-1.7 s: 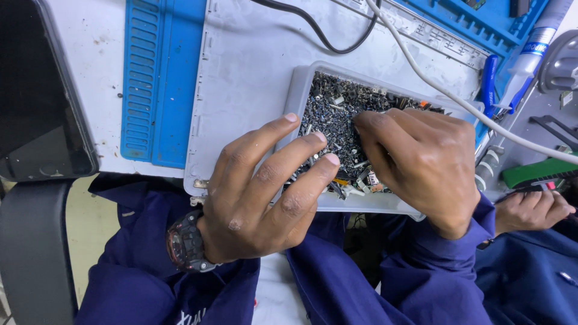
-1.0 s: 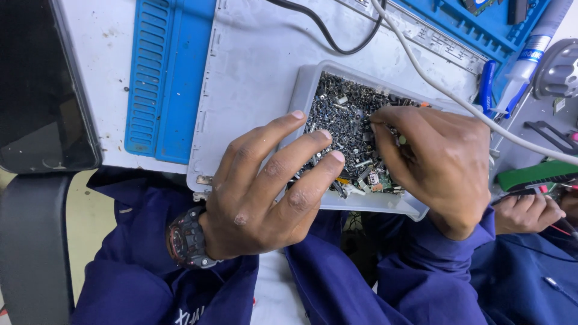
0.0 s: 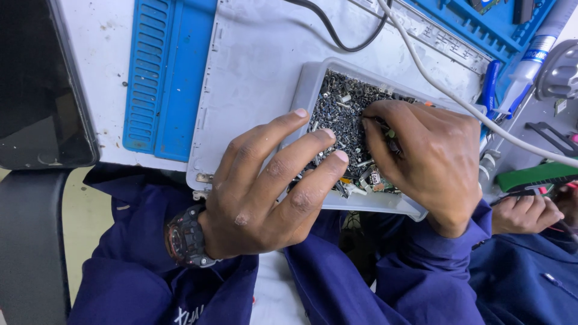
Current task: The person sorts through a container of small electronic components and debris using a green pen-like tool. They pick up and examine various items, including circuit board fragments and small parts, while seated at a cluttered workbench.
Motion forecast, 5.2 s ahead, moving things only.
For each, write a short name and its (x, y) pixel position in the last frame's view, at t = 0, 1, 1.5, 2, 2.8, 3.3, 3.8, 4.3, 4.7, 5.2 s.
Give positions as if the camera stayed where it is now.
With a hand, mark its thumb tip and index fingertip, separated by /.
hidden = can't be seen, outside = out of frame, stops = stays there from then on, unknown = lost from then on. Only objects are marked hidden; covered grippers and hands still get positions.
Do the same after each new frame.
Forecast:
green pen-like screwdriver: (390, 134) (389, 137) hidden hidden (414, 164) hidden hidden hidden hidden hidden
small dark screw: hidden hidden (461, 215) (516, 234) hidden hidden hidden hidden hidden hidden
copper and silver foil sheet: hidden hidden (429, 162) (429, 162) (429, 162) (429, 162) (429, 162) (429, 162) (436, 192) (423, 190)
round coin cell battery: hidden hidden hidden hidden hidden (430, 162) (427, 161) (412, 157) (401, 154) (390, 151)
left hand: (326, 168)/(340, 154) (321, 166)/(342, 154) (313, 169)/(344, 159) (312, 169)/(345, 158) (319, 174)/(347, 163) (408, 232)/(405, 178) (439, 251)/(424, 155) (431, 254)/(398, 177) (468, 269)/(442, 187) (436, 234)/(402, 153)
right hand: (372, 115)/(372, 116) (374, 119)/(377, 122) (476, 216)/(459, 207) (520, 227)/(505, 222) (393, 145)/(395, 142) (482, 77)/(484, 80) (452, 70)/(455, 92) (444, 72)/(447, 83) (447, 77)/(449, 73) (448, 75)/(446, 71)

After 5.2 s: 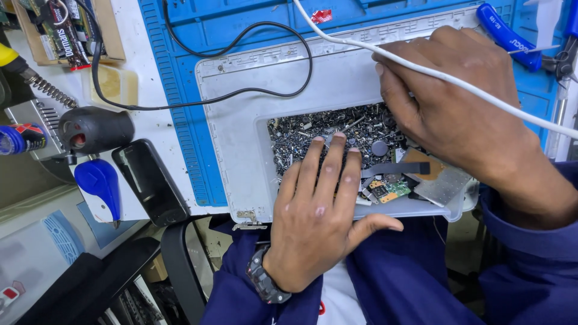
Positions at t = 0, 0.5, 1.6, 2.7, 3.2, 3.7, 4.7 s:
left hand: (406, 226)/(354, 154) (394, 243)/(338, 170) (401, 240)/(364, 174) (388, 232)/(335, 168) (406, 235)/(330, 134) (416, 238)/(360, 161) (437, 248)/(375, 143)

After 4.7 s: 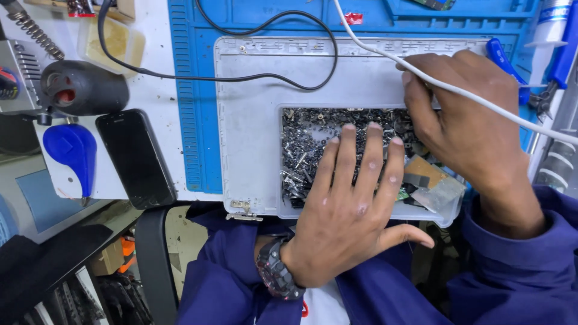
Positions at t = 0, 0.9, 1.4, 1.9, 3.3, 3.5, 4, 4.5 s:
left hand: (442, 246)/(396, 141) (420, 235)/(357, 140) (425, 232)/(361, 135) (429, 241)/(377, 126) (444, 243)/(377, 147) (447, 241)/(379, 148) (438, 243)/(371, 139) (433, 236)/(367, 140)

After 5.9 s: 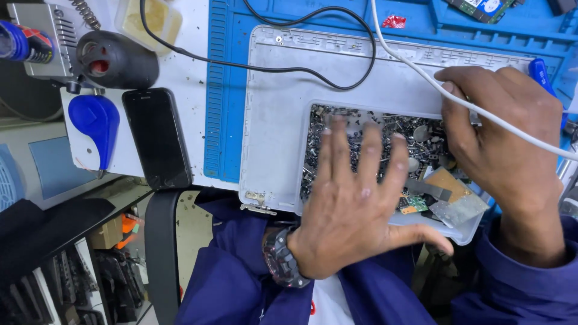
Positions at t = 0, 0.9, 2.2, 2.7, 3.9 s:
left hand: (450, 257)/(398, 139) (434, 253)/(385, 146) (443, 272)/(417, 169) (438, 278)/(421, 182) (287, 184)/(304, 156)
right hand: (454, 84)/(443, 80) (453, 84)/(440, 79) (455, 85)/(447, 80) (453, 82)/(447, 79) (354, 195)/(326, 179)

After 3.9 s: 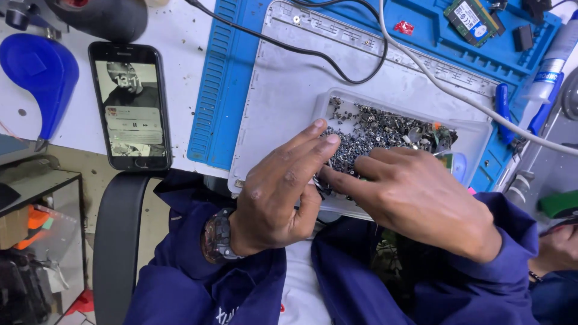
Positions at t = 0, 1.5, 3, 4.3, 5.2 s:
left hand: (298, 171)/(330, 141) (296, 158)/(322, 134) (288, 163)/(315, 131) (289, 158)/(314, 131) (288, 156)/(313, 132)
right hand: (354, 187)/(328, 169) (373, 164)/(358, 152) (345, 150)/(362, 163) (336, 154)/(356, 166) (336, 151)/(359, 161)

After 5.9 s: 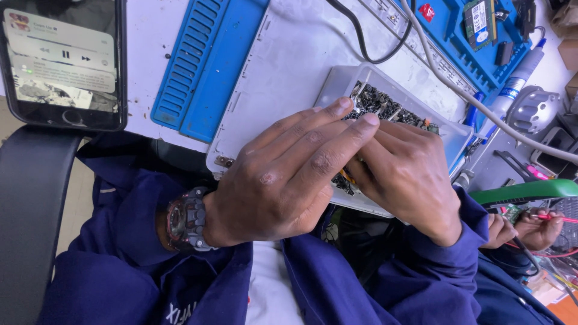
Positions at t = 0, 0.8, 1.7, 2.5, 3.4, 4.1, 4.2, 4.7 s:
green pen-like screwdriver: hidden hidden hidden (468, 283) (504, 249) (499, 237) (497, 236) (504, 249)
small silver screw: hidden hidden hidden hidden hidden (459, 215) (456, 216) (459, 229)
left hand: (324, 145)/(368, 124) (325, 145)/(369, 125) (325, 145)/(369, 125) (317, 157)/(371, 131) (322, 157)/(355, 128) (327, 157)/(357, 129) stops
right hand: (350, 142)/(368, 156) (348, 147)/(367, 153) (342, 144)/(364, 153) (452, 262)/(473, 270) (465, 235)/(481, 216) (449, 220)/(469, 204) (448, 218)/(470, 202) (454, 230)/(472, 225)

